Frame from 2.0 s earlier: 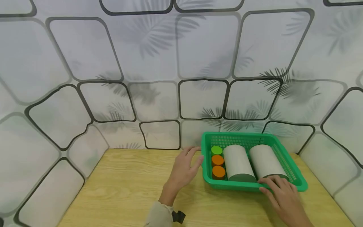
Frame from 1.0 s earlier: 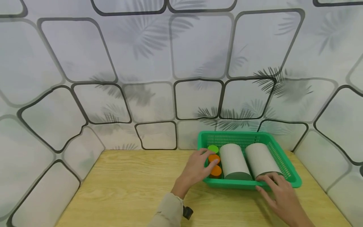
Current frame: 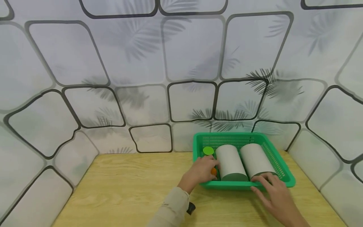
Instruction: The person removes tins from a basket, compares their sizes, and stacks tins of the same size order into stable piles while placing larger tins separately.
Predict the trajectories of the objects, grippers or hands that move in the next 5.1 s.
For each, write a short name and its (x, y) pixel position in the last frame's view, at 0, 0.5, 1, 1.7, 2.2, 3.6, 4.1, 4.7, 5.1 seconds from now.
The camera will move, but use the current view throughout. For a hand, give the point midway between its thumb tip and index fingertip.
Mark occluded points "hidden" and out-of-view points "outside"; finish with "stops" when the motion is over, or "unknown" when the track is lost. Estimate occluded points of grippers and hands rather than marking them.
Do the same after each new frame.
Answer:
small orange tin: (213, 172) (215, 173) (215, 173) (214, 167) (208, 160) (171, 152) (166, 153) (168, 159) (167, 161)
left hand: (218, 174) (216, 173) (216, 172) (217, 167) (212, 159) (174, 150) (169, 152) (169, 157) (168, 160)

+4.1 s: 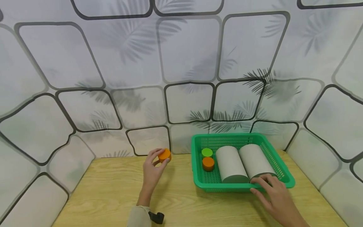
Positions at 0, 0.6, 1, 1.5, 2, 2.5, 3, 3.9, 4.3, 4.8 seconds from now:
small orange tin: (164, 156) (166, 161) (165, 164) stops
left hand: (167, 154) (167, 160) (167, 163) (167, 164) (166, 161) (166, 159) (172, 156) (201, 157) (210, 157) (216, 160)

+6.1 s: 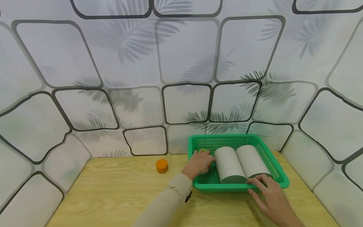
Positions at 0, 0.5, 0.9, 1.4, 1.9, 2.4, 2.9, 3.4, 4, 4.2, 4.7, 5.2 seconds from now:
small orange tin: (209, 164) (209, 165) (210, 165) (210, 163) (208, 162) (203, 162) (194, 161) (182, 162) (172, 156) (169, 154) (162, 153) (160, 155)
left hand: (212, 164) (210, 165) (212, 165) (212, 164) (212, 161) (207, 161) (198, 160) (188, 161) (176, 156) (172, 155) (165, 153) (163, 155)

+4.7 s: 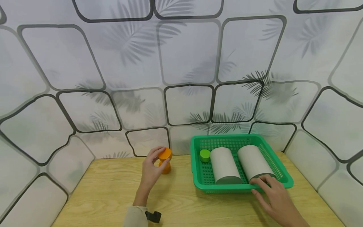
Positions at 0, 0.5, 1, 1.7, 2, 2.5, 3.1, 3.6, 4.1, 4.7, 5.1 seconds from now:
left hand: (168, 154) (166, 155) (165, 157) (166, 159) (166, 159) (165, 158) (161, 154) (163, 152) (169, 151) (184, 152) (198, 149)

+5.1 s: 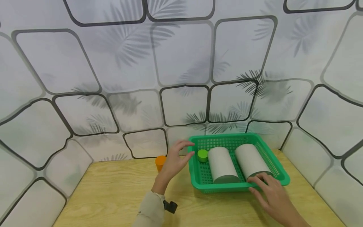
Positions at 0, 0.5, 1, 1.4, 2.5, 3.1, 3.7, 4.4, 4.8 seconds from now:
left hand: (195, 149) (204, 148) (208, 151) (211, 156) (208, 155) (208, 155) (208, 156) (207, 156) (205, 159)

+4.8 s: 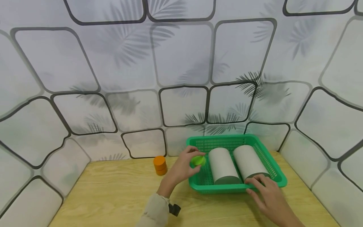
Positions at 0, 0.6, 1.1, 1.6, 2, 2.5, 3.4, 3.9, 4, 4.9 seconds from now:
small lime green tin: (198, 162) (190, 162) (179, 156) (171, 153) (162, 150) (157, 150) (158, 156) stops
left hand: (203, 160) (194, 159) (183, 155) (173, 152) (165, 148) (159, 149) (160, 154) (161, 155) (161, 154) (159, 152)

